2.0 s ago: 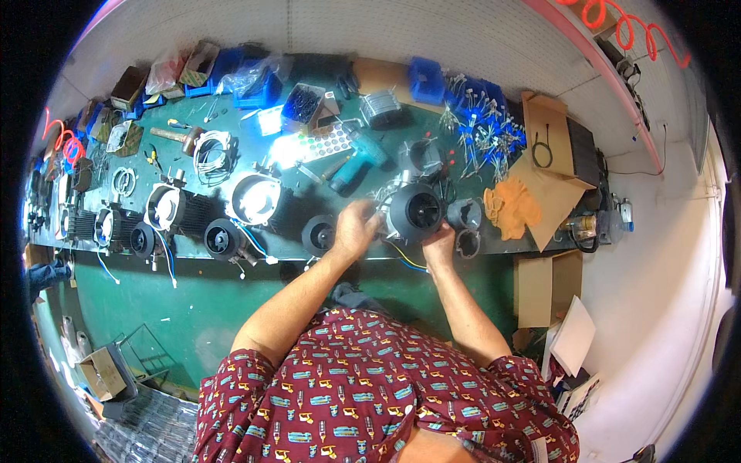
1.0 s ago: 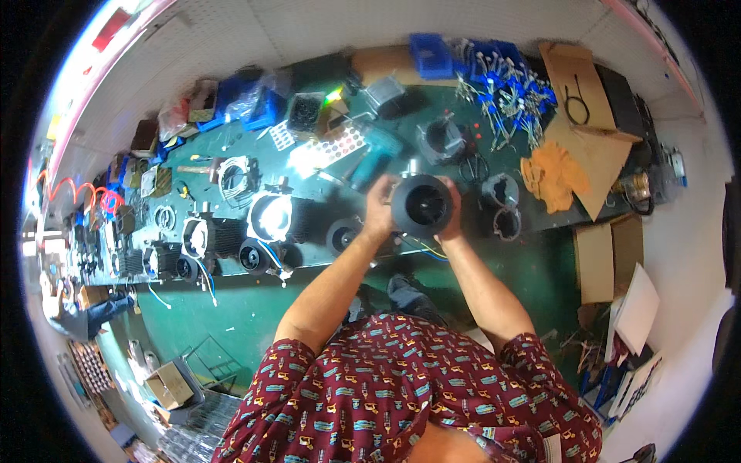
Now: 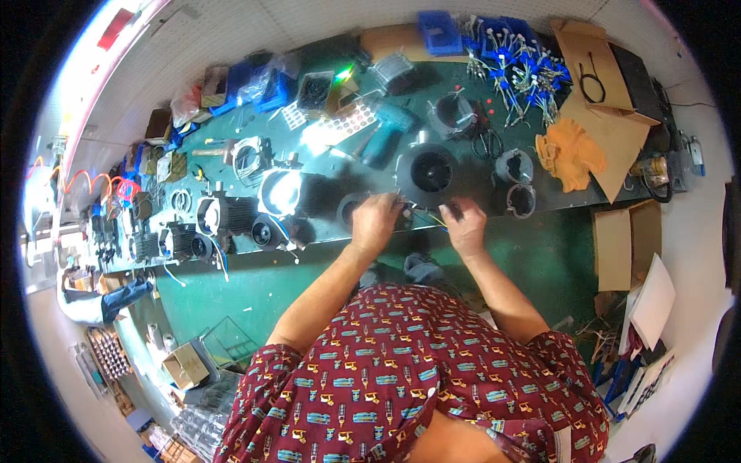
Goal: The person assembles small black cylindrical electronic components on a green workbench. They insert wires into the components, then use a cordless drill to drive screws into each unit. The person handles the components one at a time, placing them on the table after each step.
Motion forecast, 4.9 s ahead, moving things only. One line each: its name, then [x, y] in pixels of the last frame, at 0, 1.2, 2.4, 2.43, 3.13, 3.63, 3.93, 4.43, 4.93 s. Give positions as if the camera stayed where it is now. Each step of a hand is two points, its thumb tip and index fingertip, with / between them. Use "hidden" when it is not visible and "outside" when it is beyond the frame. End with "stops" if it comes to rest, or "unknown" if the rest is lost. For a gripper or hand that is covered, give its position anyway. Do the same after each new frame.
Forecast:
black fan assembly with metal base: [351, 212] [322, 277] [255, 187] [256, 185] [263, 182] [263, 193] [270, 188] [277, 188] [281, 187]
finned metal housing with wires: [288, 192] [288, 192] [288, 192] [288, 192] [288, 192] [295, 206] [290, 210] [284, 214] [280, 204]
left hand: [400, 206]/[392, 200] [309, 277]/[318, 270] [238, 191]/[243, 172] [239, 189]/[244, 170] [251, 180]/[261, 167] [247, 189]/[256, 182] [278, 212]/[274, 204] [288, 214]/[281, 210] [289, 194]/[288, 186]
right hand: [443, 207]/[450, 201] [355, 280]/[354, 269] [331, 224]/[330, 227] [332, 224]/[330, 227] [327, 224]/[324, 225] [304, 221]/[312, 213] [308, 213]/[313, 204] [319, 207]/[322, 203] [331, 185]/[337, 176]

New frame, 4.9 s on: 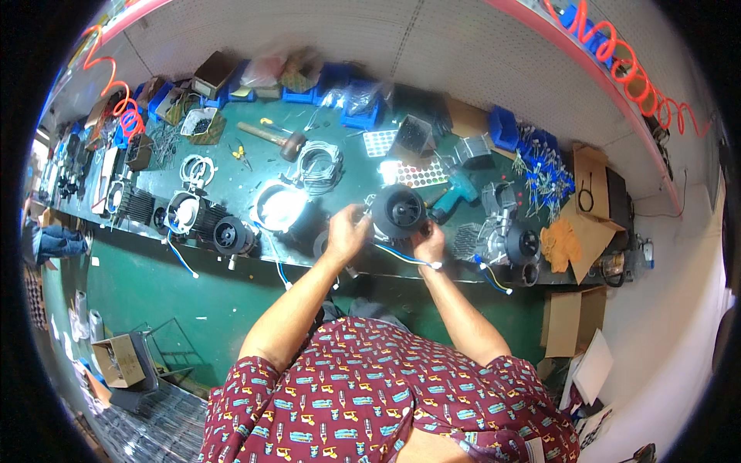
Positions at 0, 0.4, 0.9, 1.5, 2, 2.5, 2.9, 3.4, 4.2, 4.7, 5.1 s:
black fan assembly with metal base: [323, 247] [323, 247] [323, 247] [323, 247] [323, 247] [323, 247] [323, 247] [323, 254] [292, 317] [230, 270] [257, 198]
finned metal housing with wires: [380, 227] [379, 226] [396, 200] [396, 211] [401, 216] [376, 230] stops
left hand: [370, 218]/[365, 210] [372, 221]/[368, 211] [370, 204]/[372, 200] [361, 210]/[363, 209] [355, 209]/[358, 203] [357, 246]/[352, 235] [347, 252]/[340, 232] [320, 255]/[308, 247] [263, 332]/[270, 294] [202, 280]/[224, 249] [240, 200]/[249, 188]
right hand: [409, 226]/[415, 220] [414, 232]/[418, 222] [413, 212]/[410, 204] [390, 217]/[393, 212] [407, 221]/[409, 213] [400, 249]/[406, 244] [403, 249]/[408, 243] [397, 279]/[397, 276] [329, 303]/[318, 302] [302, 232]/[278, 244] [336, 228]/[325, 231]

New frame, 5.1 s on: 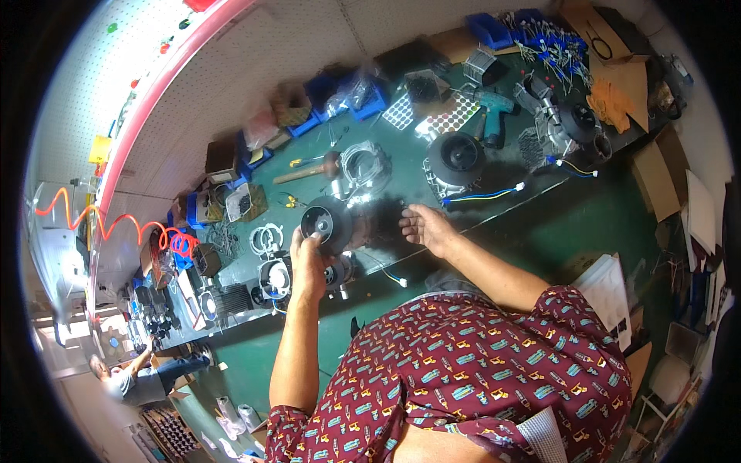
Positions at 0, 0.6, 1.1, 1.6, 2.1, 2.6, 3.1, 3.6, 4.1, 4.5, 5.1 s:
black fan assembly with metal base: [330, 225] [338, 215] [344, 214] [351, 216] [354, 217] [368, 218] [373, 215] [364, 219] [354, 224] [346, 227] [344, 229]
finned metal housing with wires: [370, 220] [370, 220] [371, 230] [369, 236] [369, 238] [378, 233] [385, 229] [373, 236] [369, 240] [366, 244] [365, 236]
left hand: [317, 235]/[318, 221] [326, 224]/[326, 214] [343, 248]/[337, 238] [351, 246]/[345, 242] [346, 233]/[343, 222] [361, 227]/[359, 220] [364, 216]/[357, 213] [368, 207]/[369, 202] [351, 216]/[353, 209] [361, 256]/[353, 245] [359, 254]/[345, 243]
right hand: [412, 206]/[405, 215] [396, 224]/[394, 226] [382, 240]/[389, 229] [384, 233]/[390, 225] [390, 207]/[386, 196] [404, 205]/[401, 203] [403, 197]/[403, 192] [392, 191]/[386, 192] [383, 197]/[381, 196] [399, 237]/[400, 230] [398, 236]/[401, 228]

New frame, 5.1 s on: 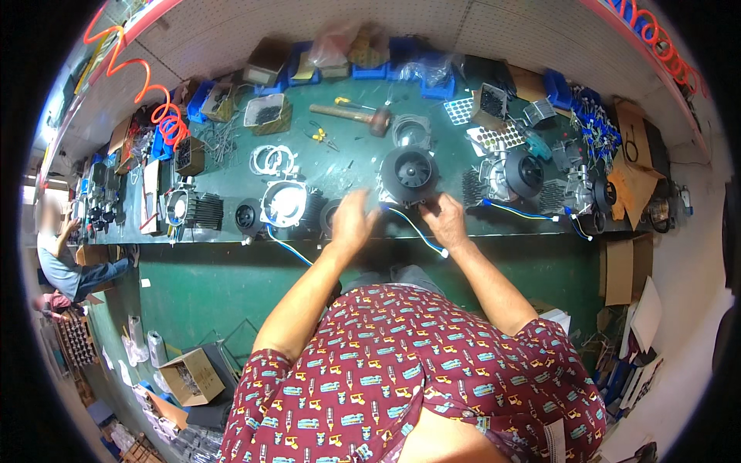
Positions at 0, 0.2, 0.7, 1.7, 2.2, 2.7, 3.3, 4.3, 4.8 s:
black fan assembly with metal base: [331, 218] [338, 216] [343, 220] [319, 286] [247, 228] [275, 200] [281, 195] [304, 196] [314, 195]
finned metal housing with wires: [288, 205] [288, 205] [288, 205] [288, 205] [288, 205] [288, 205] [288, 205] [290, 224] [288, 213]
left hand: [375, 209]/[366, 193] [355, 222]/[347, 218] [342, 219]/[346, 232] [297, 300]/[286, 259] [223, 242]/[233, 222] [254, 201]/[265, 190] [263, 192]/[273, 185] [278, 224]/[274, 217] [281, 211]/[277, 197]
right hand: [424, 207]/[430, 201] [439, 205]/[444, 200] [439, 229]/[440, 228] [331, 258]/[322, 248] [275, 226]/[281, 204] [319, 214]/[334, 177] [323, 214]/[338, 183] [315, 226]/[323, 222] [329, 206]/[332, 200]

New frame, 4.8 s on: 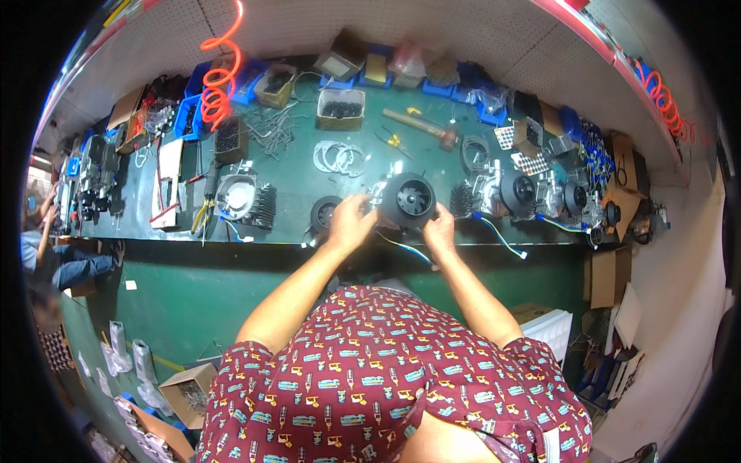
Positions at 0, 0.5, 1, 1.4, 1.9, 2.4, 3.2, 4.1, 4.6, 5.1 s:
black fan assembly with metal base: [325, 215] [325, 215] [325, 215] [325, 215] [325, 215] [325, 215] hidden [334, 218] [317, 246] [193, 291]
finned metal housing with wires: [386, 215] [384, 213] [382, 203] [380, 199] [382, 197] [385, 228] [388, 227] [381, 211] stops
left hand: [375, 212]/[367, 198] [378, 211]/[374, 199] [386, 194]/[383, 188] [381, 194]/[383, 190] [378, 194]/[382, 192] [361, 230]/[358, 218] [395, 200]/[380, 179] [319, 217]/[317, 235] [311, 250]/[303, 246] [188, 300]/[185, 273]
right hand: [420, 211]/[421, 206] [414, 209]/[416, 205] [418, 199]/[418, 190] [415, 189]/[412, 190] [408, 190]/[404, 194] [420, 230]/[420, 225] [397, 221]/[421, 195] [399, 216]/[415, 195] [471, 242]/[472, 236] [308, 251]/[309, 249]

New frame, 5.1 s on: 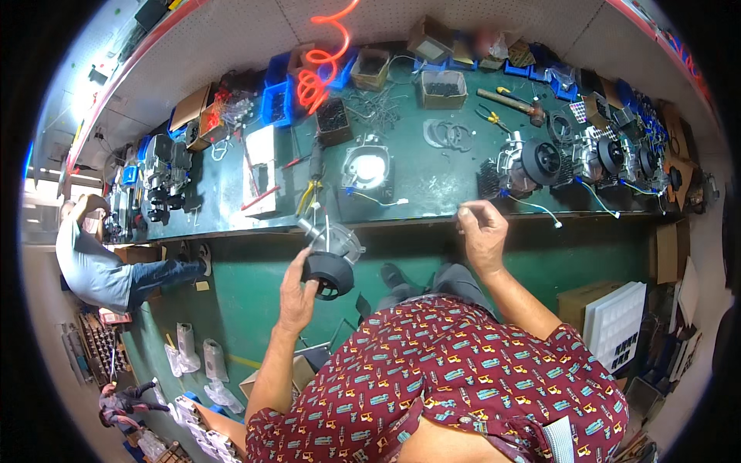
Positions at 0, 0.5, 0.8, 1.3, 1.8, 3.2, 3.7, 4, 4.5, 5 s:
black fan assembly with metal base: [329, 265] [324, 188] [348, 167] [352, 161] [358, 161] [387, 171] [389, 175] [386, 177] [376, 184] [377, 176]
finned metal housing with wires: [368, 169] [368, 169] [368, 169] [368, 169] [378, 184] [363, 184] [359, 177] [356, 168] [371, 153] [361, 195]
left hand: [312, 279]/[308, 250] [310, 182]/[313, 159] [339, 155]/[343, 140] [344, 145]/[350, 135] [351, 143]/[355, 134] [354, 177]/[356, 167] [355, 167]/[352, 156] [367, 160]/[369, 159] [359, 161]/[365, 162] [344, 202]/[344, 191]
right hand: [461, 210]/[460, 208] [425, 182]/[422, 183] [425, 190]/[423, 189] [410, 195]/[410, 192] [384, 199]/[388, 191] [399, 177]/[401, 175] [400, 170]/[408, 165] [390, 160]/[393, 154] [386, 159]/[386, 158] [398, 197]/[400, 190]

